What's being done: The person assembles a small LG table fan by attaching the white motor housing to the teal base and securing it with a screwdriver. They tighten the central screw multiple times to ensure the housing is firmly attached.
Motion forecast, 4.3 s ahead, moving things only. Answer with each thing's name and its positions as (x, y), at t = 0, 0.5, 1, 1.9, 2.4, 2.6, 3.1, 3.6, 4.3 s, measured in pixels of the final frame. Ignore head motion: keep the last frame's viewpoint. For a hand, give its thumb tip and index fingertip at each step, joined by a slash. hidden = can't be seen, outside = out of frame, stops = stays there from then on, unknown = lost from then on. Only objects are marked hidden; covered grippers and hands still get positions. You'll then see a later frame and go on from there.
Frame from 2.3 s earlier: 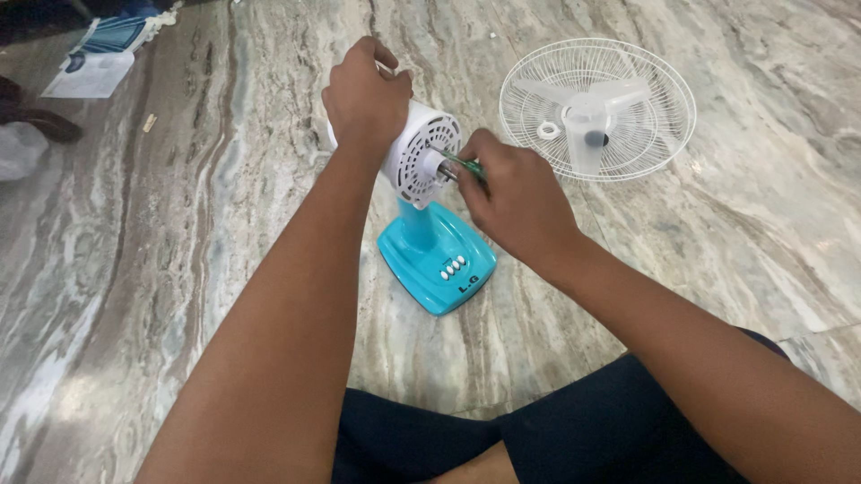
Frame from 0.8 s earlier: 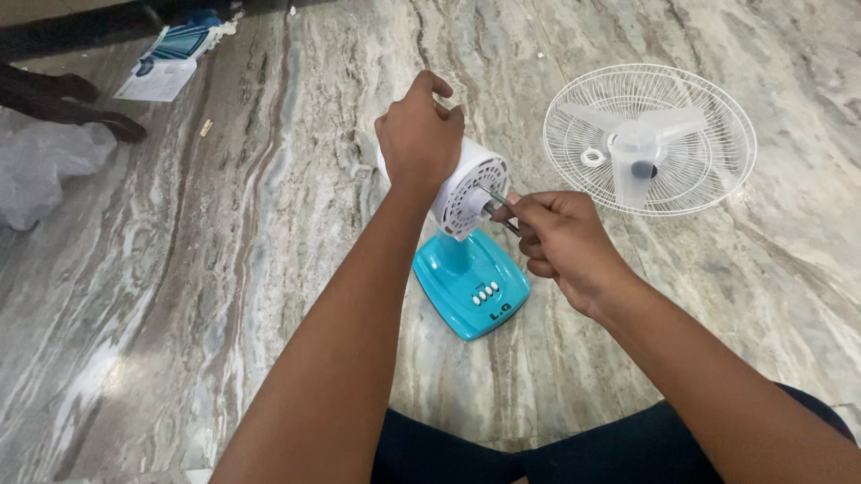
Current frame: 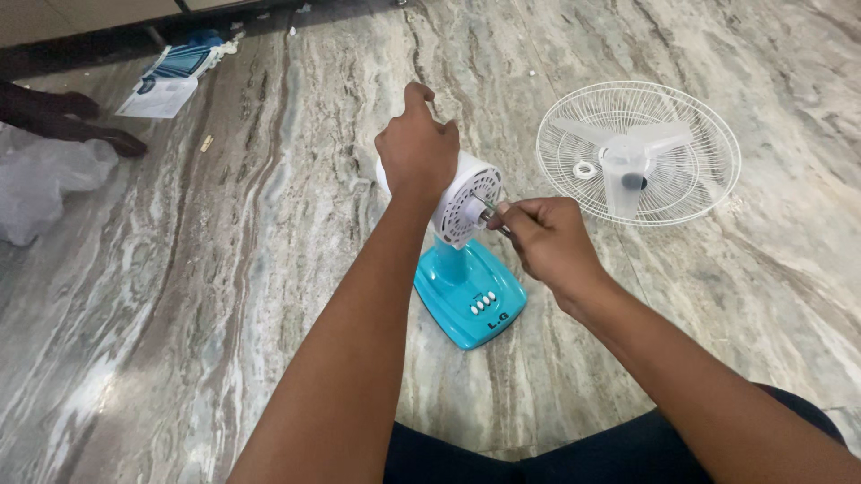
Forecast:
green screwdriver: (492, 211) (495, 209) (496, 208) (494, 209) (567, 243) (563, 272) (555, 264) (545, 260) (542, 256)
left hand: (451, 124)/(427, 97) (451, 123)/(422, 95) (451, 122)/(421, 92) (452, 118)/(422, 97) (450, 111)/(427, 95) (450, 113)/(435, 106) (447, 117)/(429, 115) stops
right hand: (502, 206)/(493, 223) (507, 225)/(508, 215) (498, 200)/(487, 222) (504, 221)/(497, 206) (567, 250)/(562, 248) (564, 271)/(554, 274) (547, 264)/(537, 267) (543, 264)/(531, 265) (544, 272)/(533, 254)

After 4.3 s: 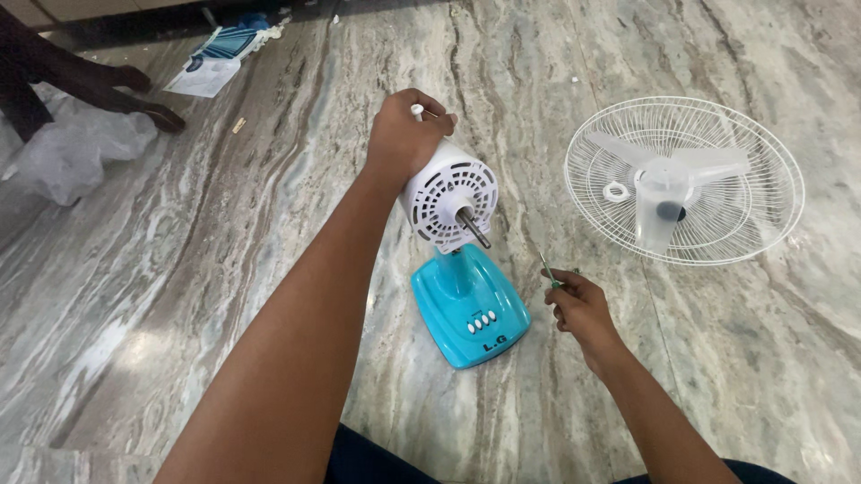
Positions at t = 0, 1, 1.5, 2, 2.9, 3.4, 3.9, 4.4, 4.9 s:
teal and white table fan body: (451, 227) (427, 198) (419, 196) (411, 194) (418, 196) (440, 223) (414, 256) (408, 265) (413, 257)
green screwdriver: (552, 277) (539, 283) (535, 286) (545, 294) (527, 282) (487, 193) (453, 226) (446, 235) (452, 233)
left hand: (452, 123)/(436, 120) (425, 98)/(422, 99) (416, 100)/(416, 99) (403, 98)/(404, 100) (400, 105)/(405, 102) (439, 105)/(435, 108) (399, 172)/(409, 175) (386, 170)/(402, 178) (387, 152)/(401, 161)
right hand: (550, 294)/(543, 274) (544, 293)/(531, 272) (539, 294)/(519, 282) (528, 306)/(530, 278) (505, 294)/(511, 260) (431, 237)/(479, 173) (405, 279)/(441, 195) (402, 285)/(433, 204) (406, 278)/(441, 201)

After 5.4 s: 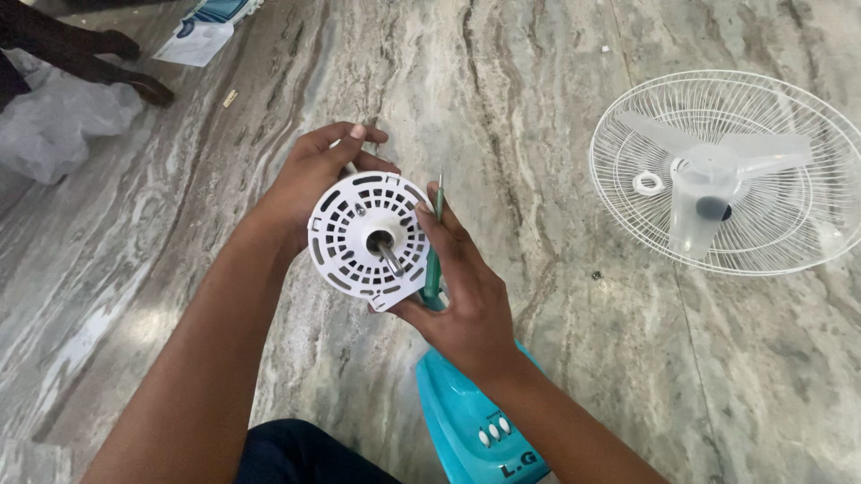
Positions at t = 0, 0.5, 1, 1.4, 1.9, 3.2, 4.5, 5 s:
teal and white table fan body: (386, 270) (356, 251) (343, 326) (340, 345) (346, 340) (359, 328) (418, 273) (448, 312)
green screwdriver: (435, 246) (560, 210) (649, 277) (649, 278) (659, 265) (658, 247) (577, 217) (582, 213)
left hand: (359, 129)/(384, 142) (307, 138)/(331, 149) (288, 268)/(309, 262) (288, 275)/(311, 264) (292, 267)/(315, 257) (282, 238)/(310, 227) (401, 78)/(429, 77) (435, 108)/(455, 104)
right hand: (374, 303)/(420, 203) (549, 225)/(548, 210) (636, 288)/(638, 272) (633, 283)/(635, 276) (640, 279)/(643, 277) (637, 244)/(641, 242) (558, 213)/(559, 211) (555, 214)/(560, 209)

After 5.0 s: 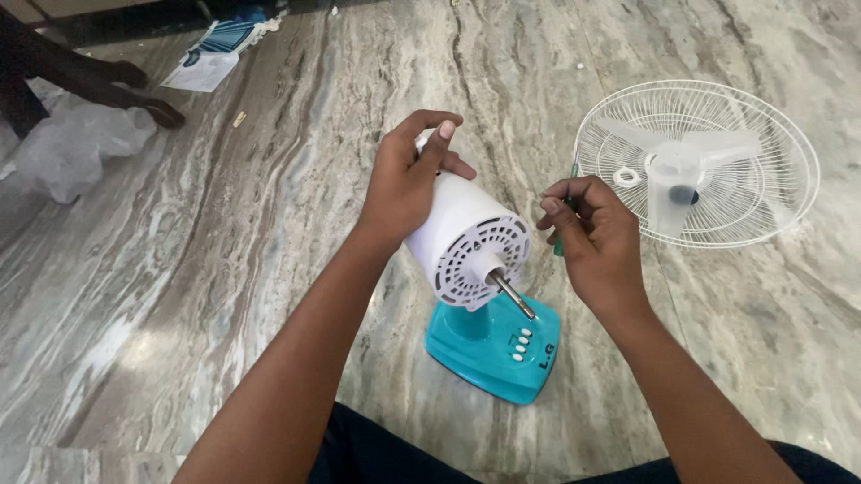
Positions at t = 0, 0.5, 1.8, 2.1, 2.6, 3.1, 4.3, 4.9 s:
teal and white table fan body: (475, 282) (486, 289) (486, 289) (486, 289) (476, 239) (453, 208) (463, 198) (459, 200)
green screwdriver: (569, 204) (569, 207) (619, 159) (614, 166) (572, 188) (556, 200) stops
small metal screw: (543, 196) (542, 197) (570, 173) (567, 181) (533, 199) (520, 212) stops
left hand: (450, 125)/(462, 123) (505, 136)/(489, 112) (563, 158)/(547, 105) (441, 325)/(405, 287) (489, 250)/(471, 223) (482, 231)/(396, 179) (483, 221)/(427, 132) (469, 213)/(432, 127)
right hand: (548, 206)/(551, 202) (548, 206)/(549, 201) (570, 182)/(583, 175) (566, 189)/(579, 182) (530, 210)/(540, 200) (521, 221)/(528, 211) stops

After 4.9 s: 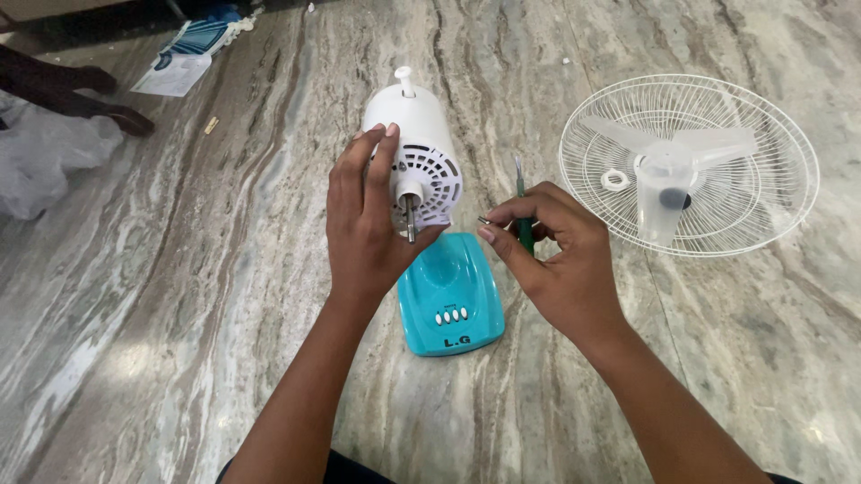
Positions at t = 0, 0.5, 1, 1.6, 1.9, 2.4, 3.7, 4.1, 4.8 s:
teal and white table fan body: (420, 211) (421, 212) (408, 202) (408, 202) (408, 202) (415, 209) (415, 262) (417, 258) (409, 253)
green screwdriver: (522, 211) (520, 215) (508, 241) (465, 264) (468, 264) (476, 253) (444, 244) (444, 237) (444, 231)
small metal screw: (486, 221) (483, 224) (469, 222) (341, 49) hidden hidden hidden hidden hidden
left hand: (440, 222)/(390, 133) (451, 236)/(380, 142) (455, 238)/(462, 219) (345, 63)/(336, 76) (325, 38)/(321, 38) (447, 75)/(431, 69) (374, 141)/(371, 187) (369, 141)/(365, 178) (349, 159)/(340, 159)
right hand: (485, 230)/(492, 221) (484, 234)/(489, 224) (476, 243)/(473, 230) (427, 292)/(426, 250) (434, 286)/(430, 248) (471, 268)/(446, 227) (454, 266)/(441, 240) (461, 262)/(454, 236) (455, 258)/(460, 231)

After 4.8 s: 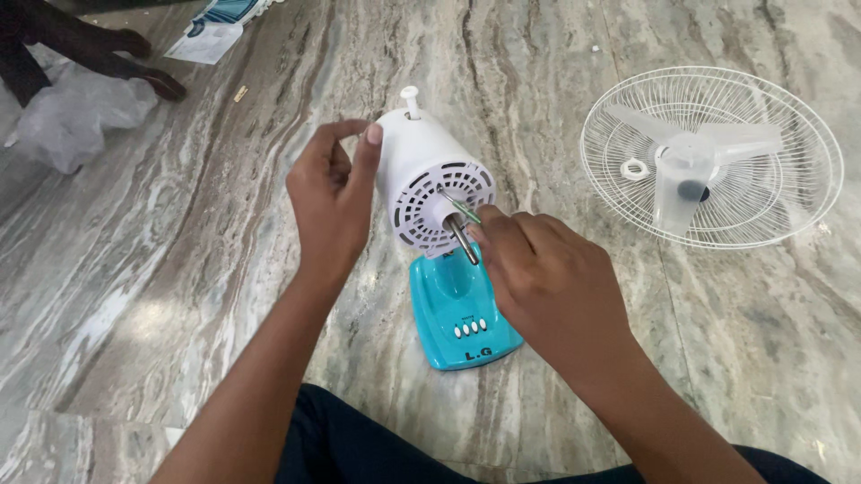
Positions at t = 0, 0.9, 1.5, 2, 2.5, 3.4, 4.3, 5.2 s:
teal and white table fan body: (441, 233) (437, 231) (402, 211) (389, 217) (383, 220) (423, 196) (436, 196) (435, 186)
green screwdriver: (471, 214) (481, 225) (460, 192) (442, 202) (444, 195) (451, 206) (445, 204) (445, 193)
left hand: (377, 134)/(366, 134) (478, 261)/(477, 261) (458, 231)/(454, 234) (443, 233)/(436, 242) (438, 236)/(424, 226) (431, 263)/(407, 251) (444, 248)/(416, 218) (446, 251)/(417, 215)
right hand: (480, 241)/(487, 214) (496, 247)/(497, 220) (470, 212)/(484, 190) (442, 221)/(471, 232) (448, 216)/(472, 190) (452, 210)/(467, 210) (456, 231)/(457, 193) (432, 217)/(477, 253)

